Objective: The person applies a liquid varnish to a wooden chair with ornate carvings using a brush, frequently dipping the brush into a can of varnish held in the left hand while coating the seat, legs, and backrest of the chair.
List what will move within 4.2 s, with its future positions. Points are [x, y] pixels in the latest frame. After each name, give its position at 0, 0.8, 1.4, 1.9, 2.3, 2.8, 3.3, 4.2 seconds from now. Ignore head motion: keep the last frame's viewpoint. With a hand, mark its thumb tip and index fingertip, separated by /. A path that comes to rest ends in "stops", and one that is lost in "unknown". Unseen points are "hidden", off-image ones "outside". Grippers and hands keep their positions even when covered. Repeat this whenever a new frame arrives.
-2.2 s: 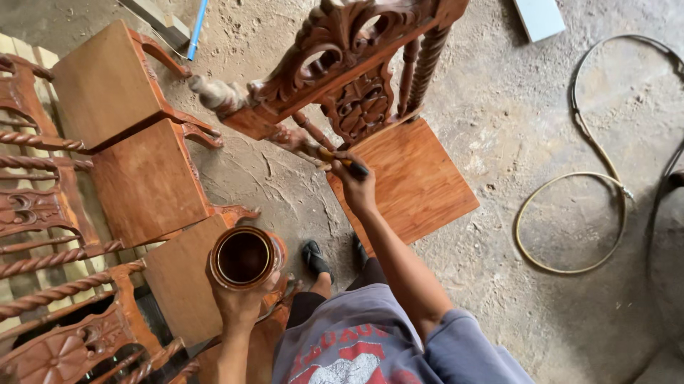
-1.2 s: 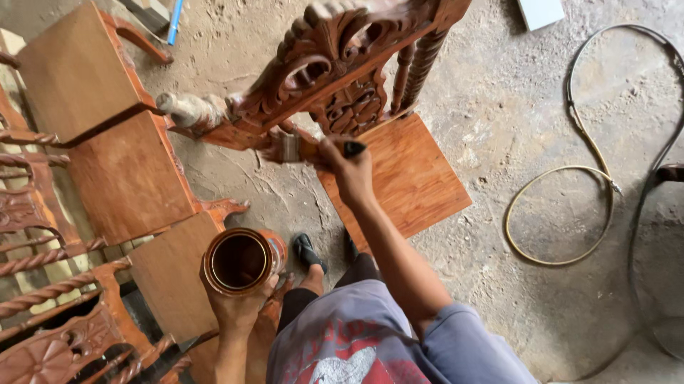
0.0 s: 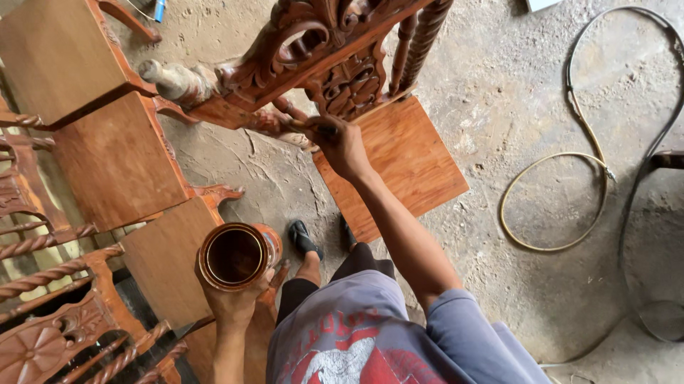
paintbrush with yellow and black handle: [302, 127] [311, 148] [307, 148] [317, 151] [314, 155] [328, 170] [322, 163] [340, 156]
open orange varnish can: [238, 255] [241, 255] [238, 249] [250, 237] [251, 243] [250, 242] [242, 246] [234, 247]
left hand: [272, 271]/[218, 242] [273, 271]/[216, 241] [268, 264]/[230, 236] [276, 256]/[237, 223] [272, 263]/[235, 234] [271, 261]/[241, 234] [263, 264]/[240, 235] [253, 266]/[222, 233]
right hand: [310, 136]/[308, 124] [317, 150]/[317, 144] [325, 148]/[322, 148] [330, 153]/[329, 149] [322, 167]/[324, 161] [332, 182]/[335, 177] [325, 167]/[327, 161] [353, 164]/[354, 161]

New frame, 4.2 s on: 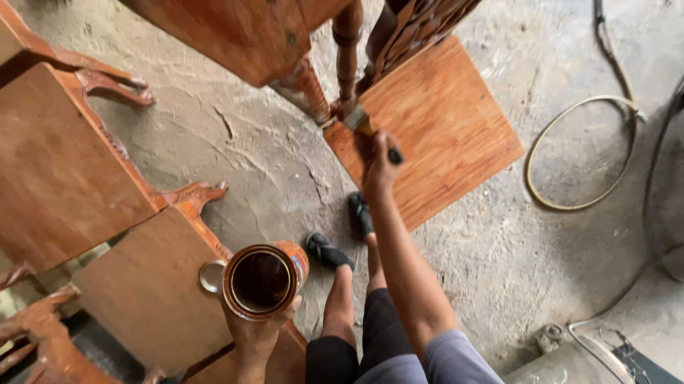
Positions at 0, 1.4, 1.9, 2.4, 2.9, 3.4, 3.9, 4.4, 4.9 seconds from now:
paintbrush with yellow and black handle: [368, 129] [338, 144] [341, 145] [343, 141] [358, 141] [351, 132] [363, 131] [356, 122] [351, 128]
open orange varnish can: [265, 278] [267, 277] [266, 283] [268, 286] [284, 289] [285, 303] [278, 300] [282, 302] [288, 299]
left hand: [298, 300]/[244, 261] [302, 294]/[262, 264] [299, 300]/[262, 270] [303, 306]/[254, 271] [321, 307]/[250, 277] [321, 318]/[275, 288] [318, 319]/[240, 294] [319, 325]/[243, 293] [328, 320]/[258, 282]
right hand: [387, 138]/[385, 133] [350, 153]/[346, 151] [346, 155]/[341, 153] [365, 144]/[360, 144] [377, 142]/[368, 142] [374, 141]/[366, 140] [389, 133]/[382, 133] [377, 129]/[368, 132] [362, 140]/[352, 142]

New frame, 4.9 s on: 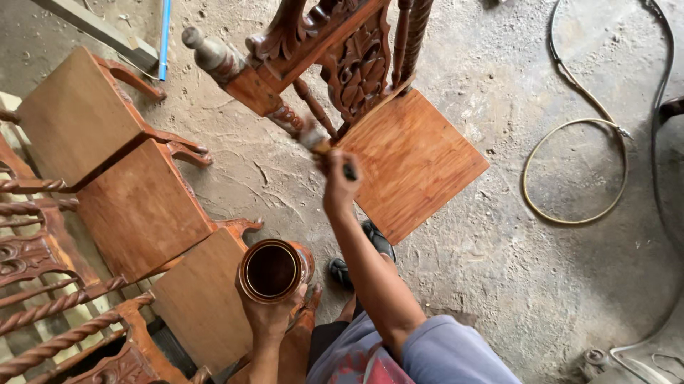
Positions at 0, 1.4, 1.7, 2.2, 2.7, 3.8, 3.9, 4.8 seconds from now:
paintbrush with yellow and black handle: [324, 148] [297, 153] [309, 143] [314, 162] [318, 140] [446, 207] [463, 213] [486, 219]
open orange varnish can: [275, 270] [270, 259] [269, 249] [251, 230] [256, 231] [309, 318] [323, 323] [389, 334]
left hand: [304, 287]/[254, 258] [303, 267]/[247, 248] [302, 258]/[247, 240] [282, 249]/[235, 216] [285, 250]/[238, 218] [344, 321]/[303, 304] [356, 319]/[319, 308] [424, 343]/[370, 320]
right hand: [331, 155]/[327, 158] [318, 157]/[314, 158] [331, 146]/[325, 148] [323, 170]/[324, 168] [322, 172]/[313, 165] [443, 204]/[444, 201] [460, 206]/[462, 203] [505, 219]/[497, 208]

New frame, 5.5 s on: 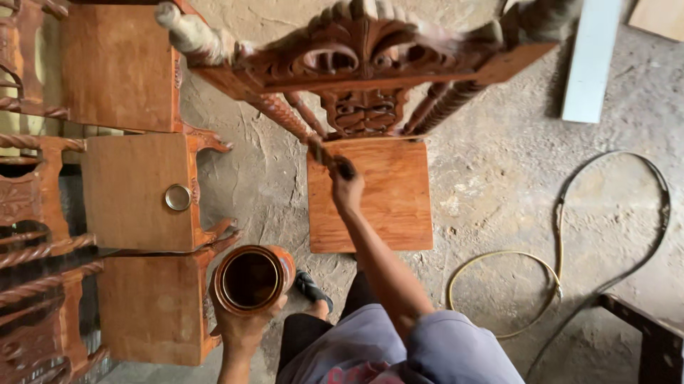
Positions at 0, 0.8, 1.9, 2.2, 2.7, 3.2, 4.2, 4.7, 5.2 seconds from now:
paintbrush with yellow and black handle: [329, 159] [298, 163] [339, 184] [311, 193] [315, 196] [316, 199] [328, 208] [376, 192] [391, 155]
open orange varnish can: [253, 277] [271, 233] [289, 192] [302, 195] [305, 197] [305, 198] [287, 194] [279, 202] [295, 200]
left hand: [285, 295]/[253, 266] [301, 248]/[267, 223] [302, 209]/[284, 179] [317, 212]/[290, 175] [320, 213]/[289, 176] [322, 216]/[285, 177] [302, 211]/[273, 175] [299, 219]/[272, 186] [315, 223]/[291, 189]
right hand: [334, 164]/[333, 158] [306, 170]/[306, 166] [350, 185]/[351, 178] [316, 194]/[316, 187] [311, 200]/[311, 190] [315, 204]/[312, 194] [339, 208]/[337, 203] [391, 205]/[393, 196] [392, 178]/[396, 172]

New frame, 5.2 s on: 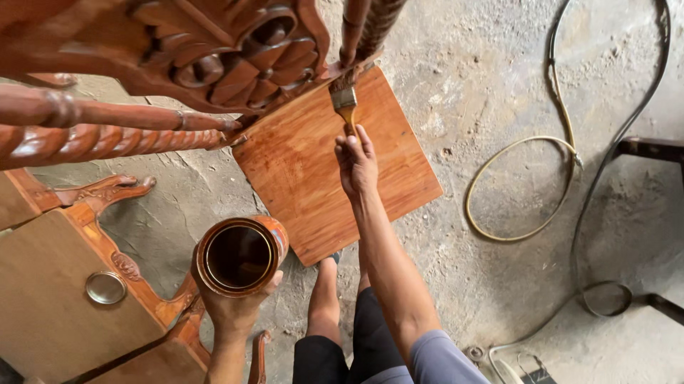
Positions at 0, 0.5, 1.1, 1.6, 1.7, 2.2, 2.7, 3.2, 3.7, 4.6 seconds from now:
paintbrush with yellow and black handle: [346, 110] [348, 101] [372, 91] [368, 93] [362, 103] [368, 102] [371, 93] [371, 125] [345, 94] [323, 153]
open orange varnish can: [242, 254] [237, 255] [234, 249] [245, 240] [249, 243] [253, 239] [254, 241] [255, 249] [251, 255] [226, 279]
left hand: [281, 274]/[230, 237] [278, 275]/[229, 240] [277, 273]/[226, 236] [283, 259]/[233, 226] [290, 264]/[238, 226] [295, 264]/[230, 222] [292, 256]/[237, 218] [291, 262]/[231, 230] [290, 268]/[220, 238] [265, 292]/[196, 264]
right hand: [357, 140]/[360, 128] [349, 134]/[353, 114] [373, 122]/[375, 100] [368, 133]/[374, 109] [362, 128]/[369, 102] [372, 125]/[370, 104] [369, 112]/[373, 90] [369, 156]/[376, 135] [330, 120]/[338, 103] [345, 152]/[342, 151]

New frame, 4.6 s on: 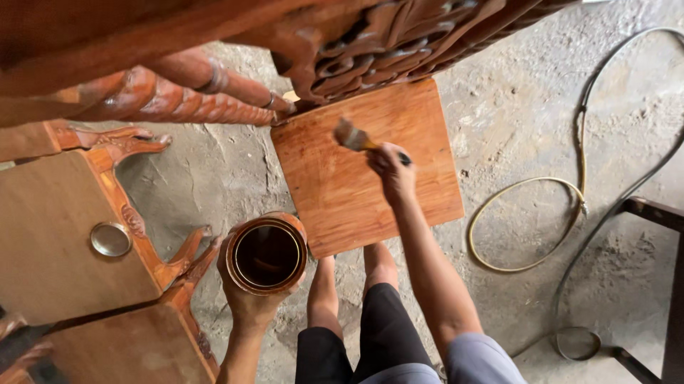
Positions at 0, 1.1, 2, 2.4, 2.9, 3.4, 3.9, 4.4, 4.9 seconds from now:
paintbrush with yellow and black handle: [367, 144] [291, 126] [324, 116] [378, 118] [402, 99] [323, 125] [341, 118] [344, 116] [332, 130]
open orange varnish can: [267, 253] [228, 264] [223, 269] [230, 264] [243, 254] [239, 254] [240, 254] [248, 255] [252, 258]
left hand: [303, 274]/[240, 232] [265, 277]/[188, 252] [261, 280]/[188, 255] [264, 281]/[194, 249] [275, 278]/[207, 238] [276, 273]/[205, 236] [277, 275]/[208, 237] [283, 275]/[212, 240] [285, 279]/[217, 242]
right hand: [390, 148]/[385, 146] [293, 148]/[288, 146] [316, 140]/[310, 139] [390, 129]/[391, 126] [404, 118]/[398, 115] [342, 132]/[338, 131] [358, 128]/[356, 125] [360, 124]/[360, 124] [349, 137]/[347, 134]

